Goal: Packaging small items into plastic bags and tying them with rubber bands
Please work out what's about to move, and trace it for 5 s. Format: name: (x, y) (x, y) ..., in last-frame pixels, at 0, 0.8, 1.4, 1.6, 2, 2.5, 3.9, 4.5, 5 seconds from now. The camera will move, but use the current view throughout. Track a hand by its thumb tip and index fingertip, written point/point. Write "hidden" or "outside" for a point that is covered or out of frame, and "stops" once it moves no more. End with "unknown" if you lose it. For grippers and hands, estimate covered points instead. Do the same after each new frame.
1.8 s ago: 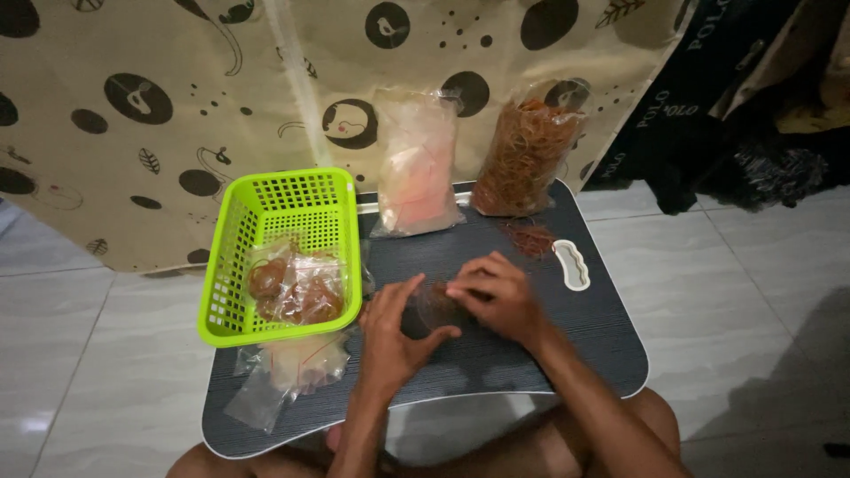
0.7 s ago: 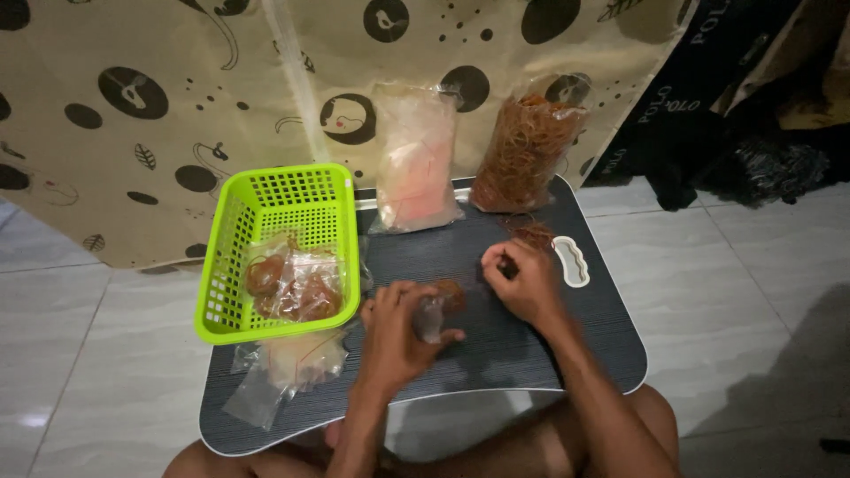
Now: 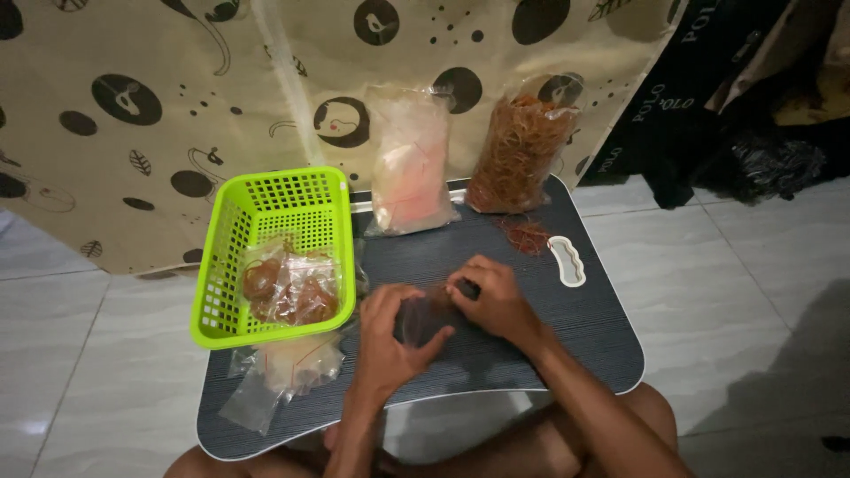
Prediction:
left hand: (452, 329)/(423, 298) (459, 332)/(432, 294) (452, 330)/(423, 295) (454, 331)/(421, 294) (433, 326)/(421, 297) (456, 330)/(412, 276) (456, 341)/(435, 278) (448, 335)/(424, 274) (452, 336)/(419, 270)
right hand: (450, 288)/(449, 283) (475, 281)/(474, 276) (420, 306)/(424, 301) (435, 294)/(432, 275) (420, 323)/(415, 278) (501, 281)/(500, 261) (476, 276)/(471, 274) (433, 309)/(430, 273) (473, 300)/(473, 285)

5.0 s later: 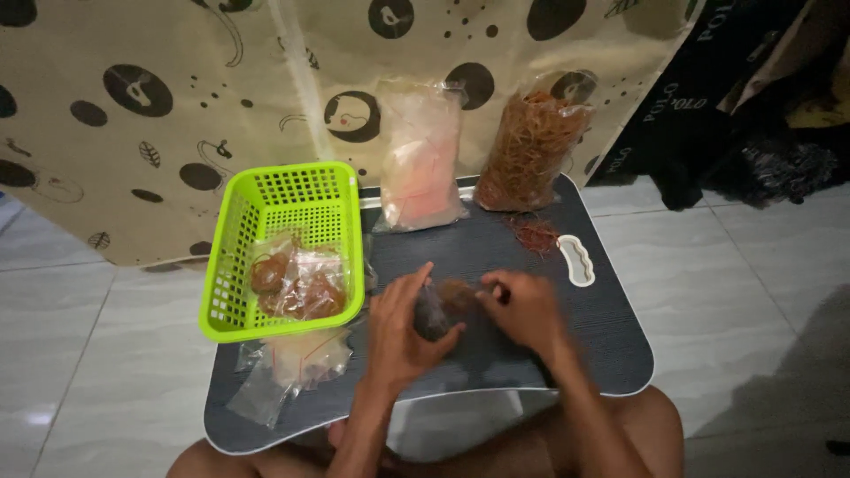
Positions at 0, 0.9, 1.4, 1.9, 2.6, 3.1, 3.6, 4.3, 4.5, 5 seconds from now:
left hand: (463, 330)/(431, 264) (461, 326)/(413, 270) (453, 321)/(413, 275) (458, 322)/(418, 275) (463, 323)/(426, 263) (452, 333)/(432, 265) (454, 321)/(420, 260) (460, 320)/(417, 266) (461, 323)/(421, 268) (458, 328)/(436, 273)
right hand: (483, 296)/(483, 281) (463, 288)/(461, 284) (450, 299)/(448, 299) (439, 285)/(455, 318) (471, 275)/(469, 272) (457, 281)/(454, 278) (484, 269)/(483, 262) (456, 276)/(452, 289) (456, 270)/(454, 323) (442, 288)/(444, 344)

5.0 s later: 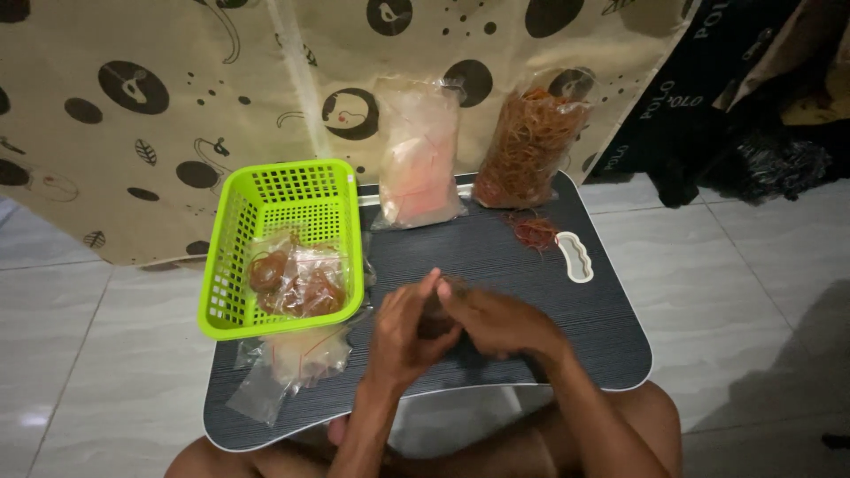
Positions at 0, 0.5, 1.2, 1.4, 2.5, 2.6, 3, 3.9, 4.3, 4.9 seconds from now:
small clear plastic bag: (433, 313) (434, 306) (433, 305) (431, 301) (431, 302) (431, 302) (434, 305) (426, 297) stops
left hand: (457, 325)/(435, 270) (454, 322)/(426, 259) (451, 323)/(426, 259) (454, 316)/(422, 258) (455, 312)/(424, 259) (455, 312)/(424, 259) (458, 320)/(429, 264) (443, 309)/(413, 255) stops
right hand: (441, 284)/(443, 341) (460, 276)/(457, 260) (476, 256)/(475, 248) (475, 254)/(472, 250) (459, 257)/(440, 288) (460, 253)/(446, 296) (462, 261)/(468, 317) (459, 283)/(456, 277) (463, 270)/(462, 269) (475, 251)/(474, 247)

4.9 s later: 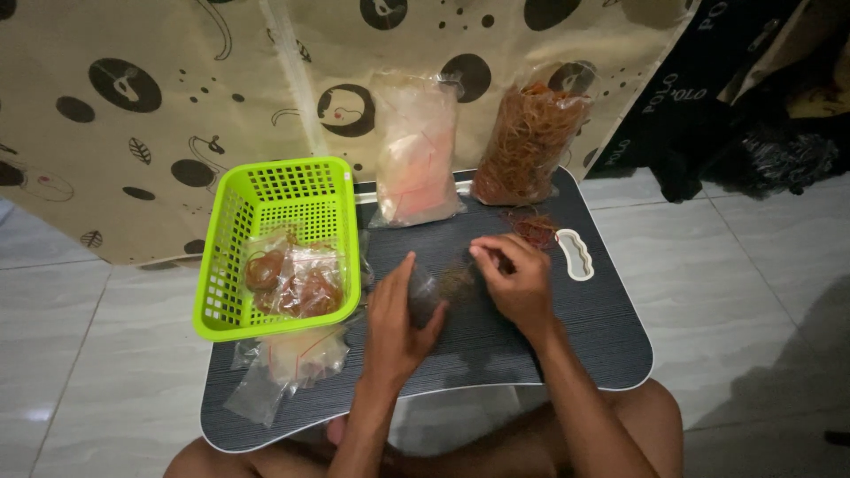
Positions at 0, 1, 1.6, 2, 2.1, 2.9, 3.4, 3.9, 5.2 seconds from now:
right hand: (472, 249)/(471, 245) (447, 278)/(444, 274) (448, 278)/(441, 300) (457, 261)/(446, 272) (465, 256)/(463, 258) (470, 257)/(471, 251) (451, 279)/(447, 270) (447, 277)/(440, 290) (455, 278)/(460, 267)

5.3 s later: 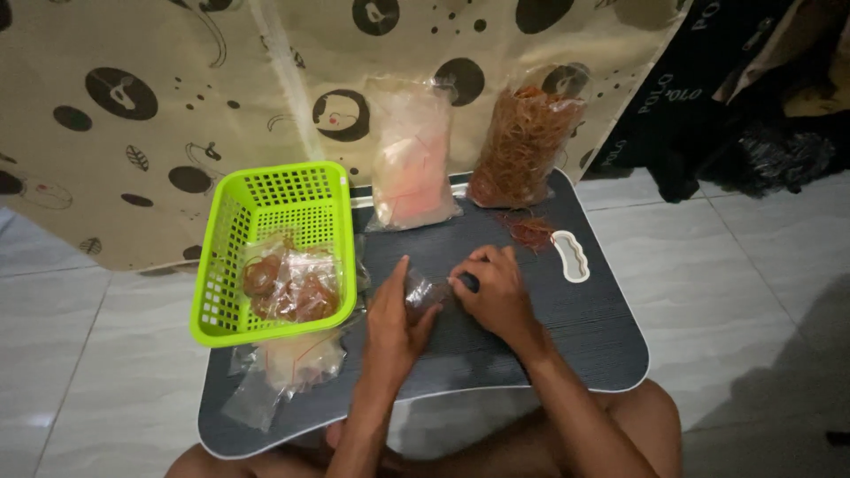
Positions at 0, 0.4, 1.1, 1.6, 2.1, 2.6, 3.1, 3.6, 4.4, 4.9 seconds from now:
small clear plastic bag: (421, 293) (418, 293) (419, 295) (417, 299) (404, 303) (408, 307) (411, 303) (411, 294) (412, 297) (412, 302)
small bunch of brown rubber bands: (445, 288) (450, 285) (456, 282) (444, 280) (408, 304) (405, 312) (407, 313) (410, 305) (408, 307) (406, 312)
left hand: (439, 310)/(405, 259) (439, 309)/(405, 257) (439, 309)/(408, 258) (440, 307)/(405, 264) (428, 303)/(388, 270) (432, 312)/(401, 274) (431, 310)/(399, 269) (430, 303)/(398, 258) (437, 305)/(394, 260) (435, 310)/(401, 263)
right hand: (452, 283)/(456, 276) (461, 275)/(459, 269) (472, 250)/(471, 245) (453, 255)/(453, 248) (431, 282)/(430, 280) (428, 290)/(435, 308) (465, 259)/(448, 267) (435, 287)/(431, 284) (433, 279)/(430, 271) (431, 287)/(428, 282)

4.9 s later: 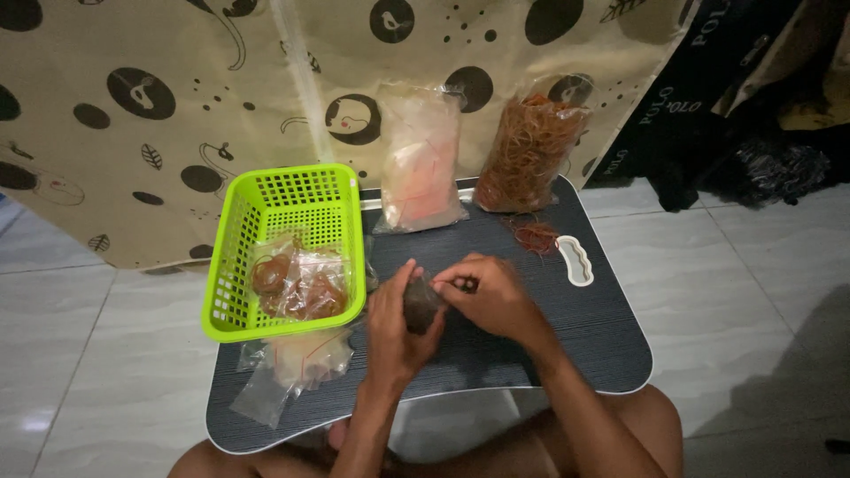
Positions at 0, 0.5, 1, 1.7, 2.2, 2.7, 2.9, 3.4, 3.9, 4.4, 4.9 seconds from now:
left hand: (443, 310)/(411, 263) (442, 312)/(416, 265) (448, 313)/(420, 270) (444, 311)/(413, 268) (446, 316)/(416, 272) (448, 317)/(426, 280) (445, 313)/(419, 276) (444, 307)/(407, 255) (454, 317)/(426, 257) stops
right hand: (440, 288)/(437, 283) (440, 259)/(441, 315) (438, 263)/(435, 313) (460, 264)/(446, 287) (466, 253)/(445, 296) (447, 289)/(433, 301) (460, 255)/(439, 284) (459, 281)/(456, 277) (477, 265)/(472, 261) (451, 277)/(441, 256) (440, 267)/(435, 252)

